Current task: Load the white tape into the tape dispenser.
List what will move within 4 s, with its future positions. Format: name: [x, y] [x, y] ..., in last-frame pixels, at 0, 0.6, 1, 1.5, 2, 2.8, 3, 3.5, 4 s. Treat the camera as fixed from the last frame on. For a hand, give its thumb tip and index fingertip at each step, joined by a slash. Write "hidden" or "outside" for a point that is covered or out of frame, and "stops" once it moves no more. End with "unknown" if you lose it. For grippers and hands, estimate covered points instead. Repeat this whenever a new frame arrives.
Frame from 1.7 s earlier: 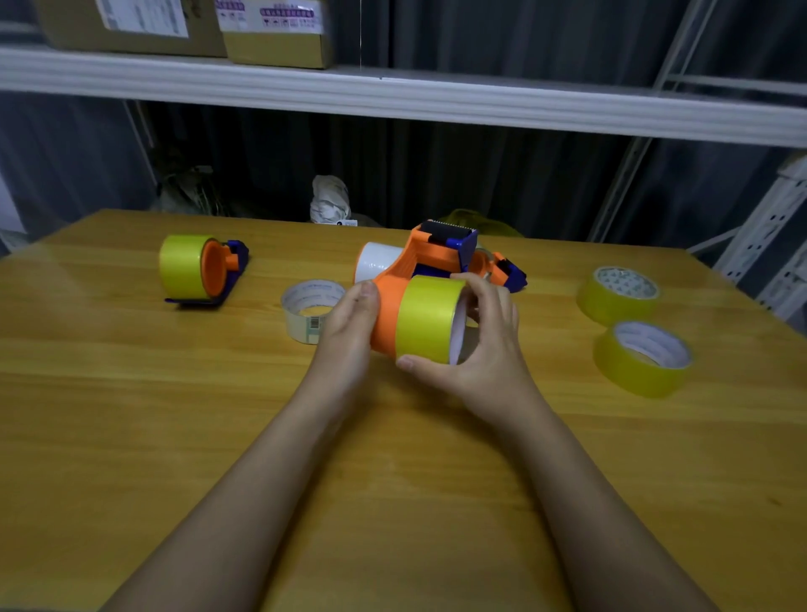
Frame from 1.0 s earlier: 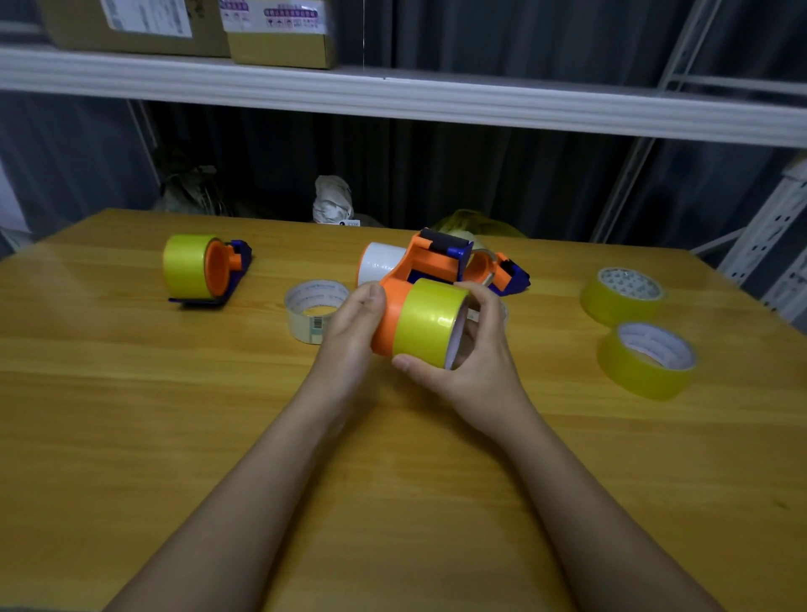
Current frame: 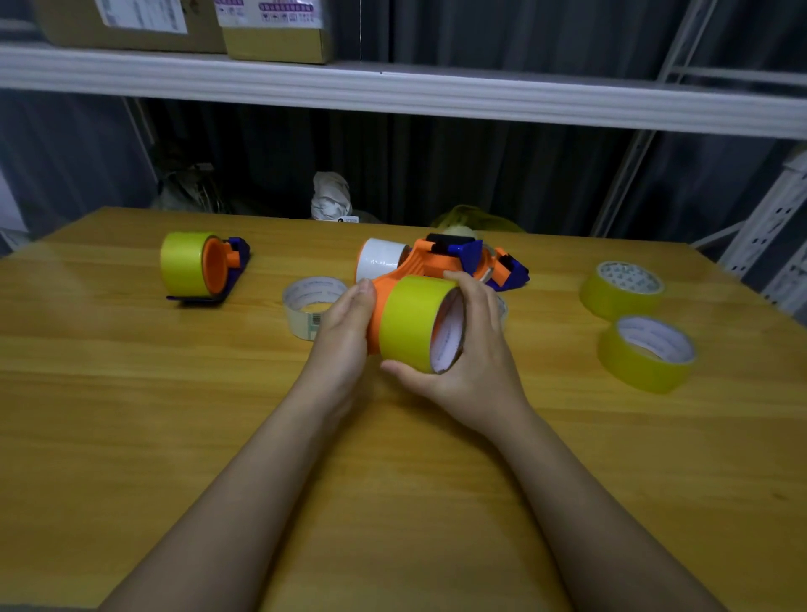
yellow tape roll: [421, 324] [404, 323] [409, 340] [411, 331] [419, 354] [411, 324] [435, 335] [429, 340] [417, 323]
orange and blue tape dispenser: [411, 281] [404, 278] [420, 289] [403, 282] [417, 308] [415, 334] [432, 345] [428, 367] [421, 348]
white tape roll with patterned core: [496, 310] [495, 309] [495, 309] [494, 308] [536, 317] stops
left hand: [369, 274]/[395, 279] [363, 273]/[387, 284] [406, 294]/[401, 309] [408, 294]/[395, 301] [435, 313]/[417, 309] [406, 308]/[391, 267] [392, 291]/[409, 285] [372, 291]/[410, 311] [386, 281]/[400, 288]
right hand: [384, 367]/[440, 270] [440, 308]/[449, 255] [439, 331]/[441, 305] [498, 315]/[499, 303] [422, 342]/[415, 265] [421, 315]/[422, 264] [494, 287]/[440, 284] [477, 286]/[435, 300] [439, 320]/[435, 275]

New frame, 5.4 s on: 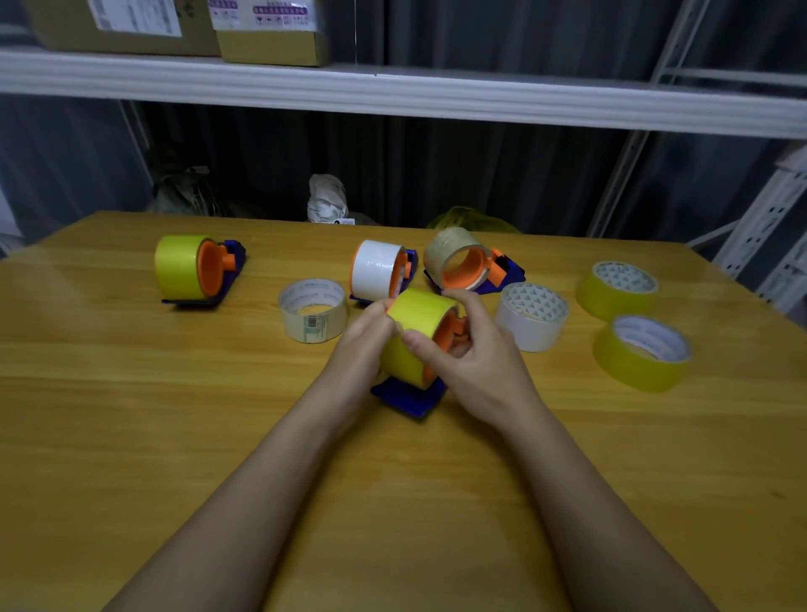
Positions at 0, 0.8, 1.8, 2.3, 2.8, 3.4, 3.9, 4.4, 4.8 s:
yellow tape roll: [420, 336] [414, 334] [419, 337] [426, 332] [427, 347] [414, 340] [413, 336] [416, 347] [416, 354]
orange and blue tape dispenser: [420, 362] [415, 359] [417, 361] [415, 357] [414, 355] [412, 366] [410, 365] [405, 348] [404, 349]
left hand: [401, 325]/[427, 304] [391, 328]/[414, 313] [399, 329]/[426, 305] [417, 327]/[435, 303] [435, 318]/[442, 333] [402, 328]/[428, 313] [399, 328]/[424, 304] [428, 328]/[429, 344] [428, 328]/[429, 351]
right hand: [404, 339]/[436, 285] [401, 346]/[432, 287] [408, 336]/[429, 284] [415, 342]/[420, 279] [436, 338]/[431, 297] [417, 322]/[421, 295] [400, 353]/[419, 287] [437, 341]/[429, 302] [432, 342]/[433, 305]

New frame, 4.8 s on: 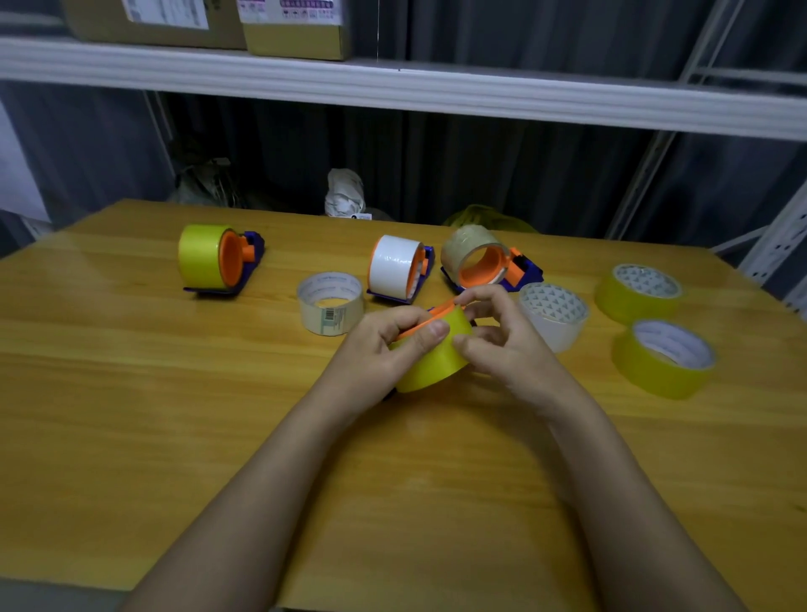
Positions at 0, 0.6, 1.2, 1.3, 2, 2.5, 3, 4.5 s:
yellow tape roll: [434, 350] [437, 355] [434, 338] [441, 339] [439, 337] [444, 333] [441, 343] [431, 332]
orange and blue tape dispenser: [422, 344] [427, 341] [424, 353] [430, 355] [433, 362] [433, 358] [429, 360] [423, 358]
left hand: [448, 324]/[447, 348] [447, 334]/[453, 359] [439, 334]/[445, 330] [435, 342]/[451, 332] [432, 323]/[458, 299] [443, 292]/[452, 314] [438, 312]/[461, 324] [427, 322]/[461, 301]
right hand: [451, 338]/[452, 302] [455, 342]/[453, 309] [434, 338]/[440, 280] [411, 365]/[432, 281] [461, 290]/[460, 282] [443, 347]/[448, 306] [446, 337]/[452, 301] [406, 384]/[428, 279]

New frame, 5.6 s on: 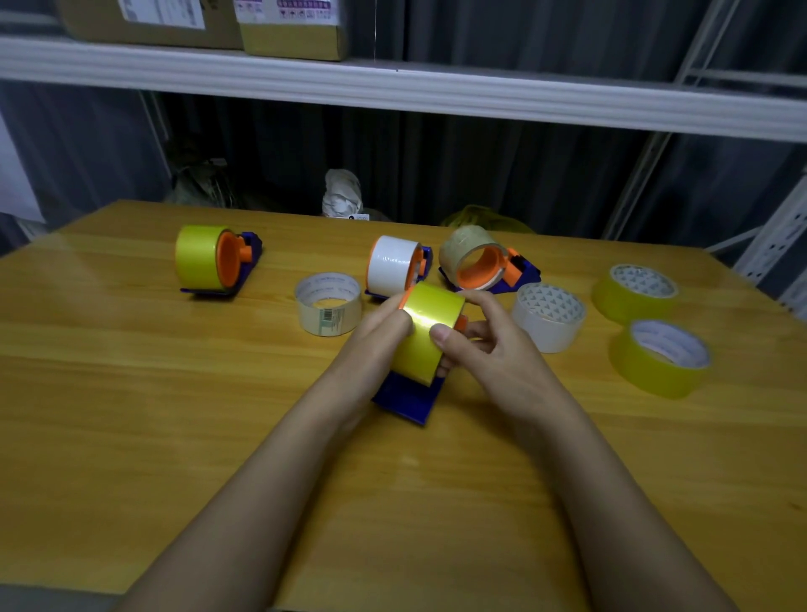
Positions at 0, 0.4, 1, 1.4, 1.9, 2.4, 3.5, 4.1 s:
orange and blue tape dispenser: [419, 360] [420, 360] [420, 360] [419, 359] [421, 359] [420, 361] [424, 363] [396, 315]
left hand: [421, 318]/[456, 308] [420, 321]/[455, 302] [417, 323]/[460, 302] [419, 321]/[461, 300] [421, 314]/[456, 297] [413, 324]/[458, 299] [430, 304]/[451, 296] [458, 356]/[462, 322]
right hand: [434, 331]/[446, 284] [414, 360]/[436, 283] [413, 358]/[438, 287] [420, 344]/[446, 267] [411, 357]/[434, 285] [412, 355]/[434, 286] [422, 343]/[440, 286] [443, 329]/[444, 293]

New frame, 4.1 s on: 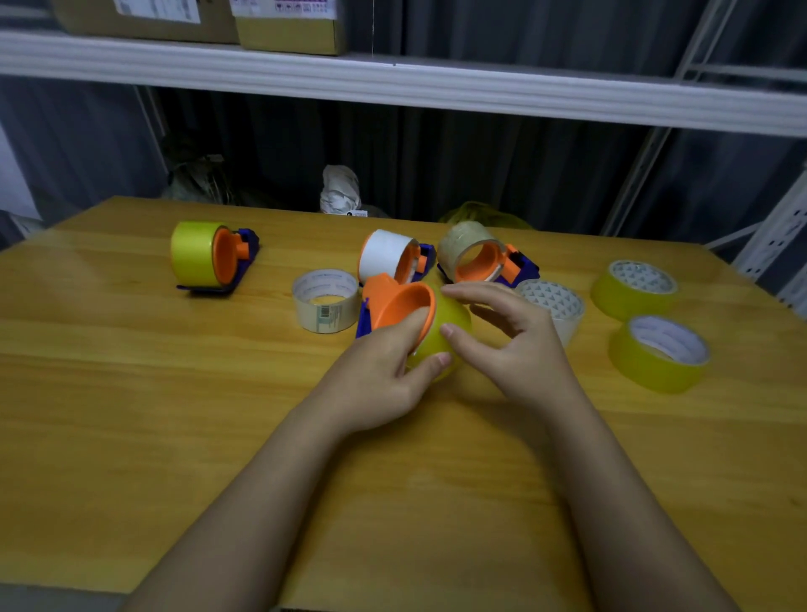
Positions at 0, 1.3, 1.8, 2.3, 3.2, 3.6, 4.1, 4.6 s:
left hand: [456, 353]/[460, 319] [455, 368]/[458, 341] [453, 371]/[455, 339] [455, 369]/[455, 338] [456, 353]/[457, 310] [451, 350]/[444, 313] [451, 350]/[443, 326] [454, 350]/[445, 324]
right hand: [440, 326]/[441, 289] [449, 325]/[449, 315] [453, 323]/[451, 318] [462, 323]/[453, 312] [452, 317]/[446, 300] [448, 314]/[441, 306] [446, 316]/[441, 312] [449, 316]/[447, 314]

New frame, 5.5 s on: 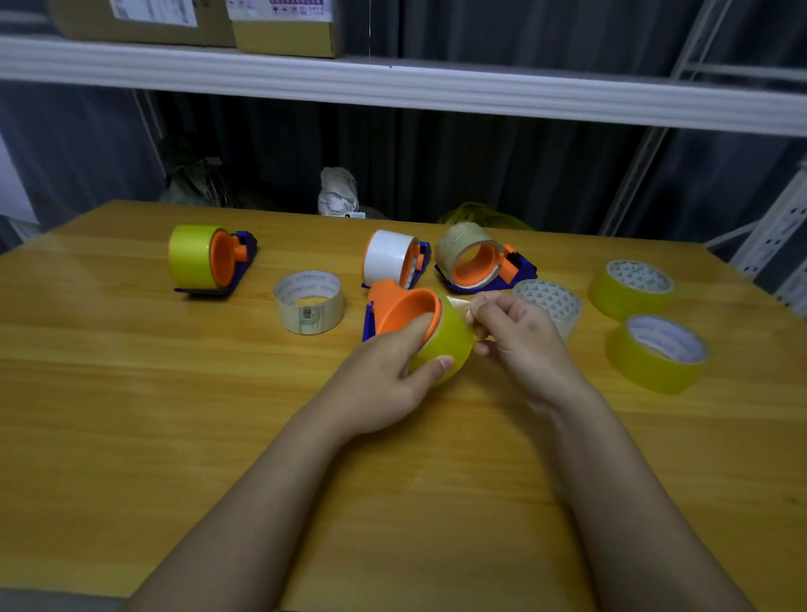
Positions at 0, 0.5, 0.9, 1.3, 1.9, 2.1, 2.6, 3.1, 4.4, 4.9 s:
yellow tape roll: [436, 337] [436, 342] [434, 340] [422, 328] [424, 326] [427, 335] [431, 345] [432, 346] [406, 344] [405, 350]
orange and blue tape dispenser: [398, 317] [407, 320] [405, 320] [384, 307] [380, 307] [387, 315] [407, 319] [407, 319] [397, 335] [414, 372]
left hand: [456, 359]/[462, 320] [453, 345]/[455, 339] [456, 341]/[468, 326] [438, 331]/[433, 327] [443, 333]/[424, 345] [445, 343]/[424, 352] [447, 349]/[455, 336] [448, 348]/[448, 348] [384, 262]/[374, 343] [404, 285]/[407, 300]
right hand: [468, 308]/[463, 317] [469, 300]/[465, 301] [533, 265]/[497, 280] [451, 308]/[440, 293] [449, 307]/[445, 308] [465, 308]/[457, 312] [474, 300]/[454, 308] [455, 317]/[454, 319] [442, 301]/[447, 314] [433, 301]/[439, 324]

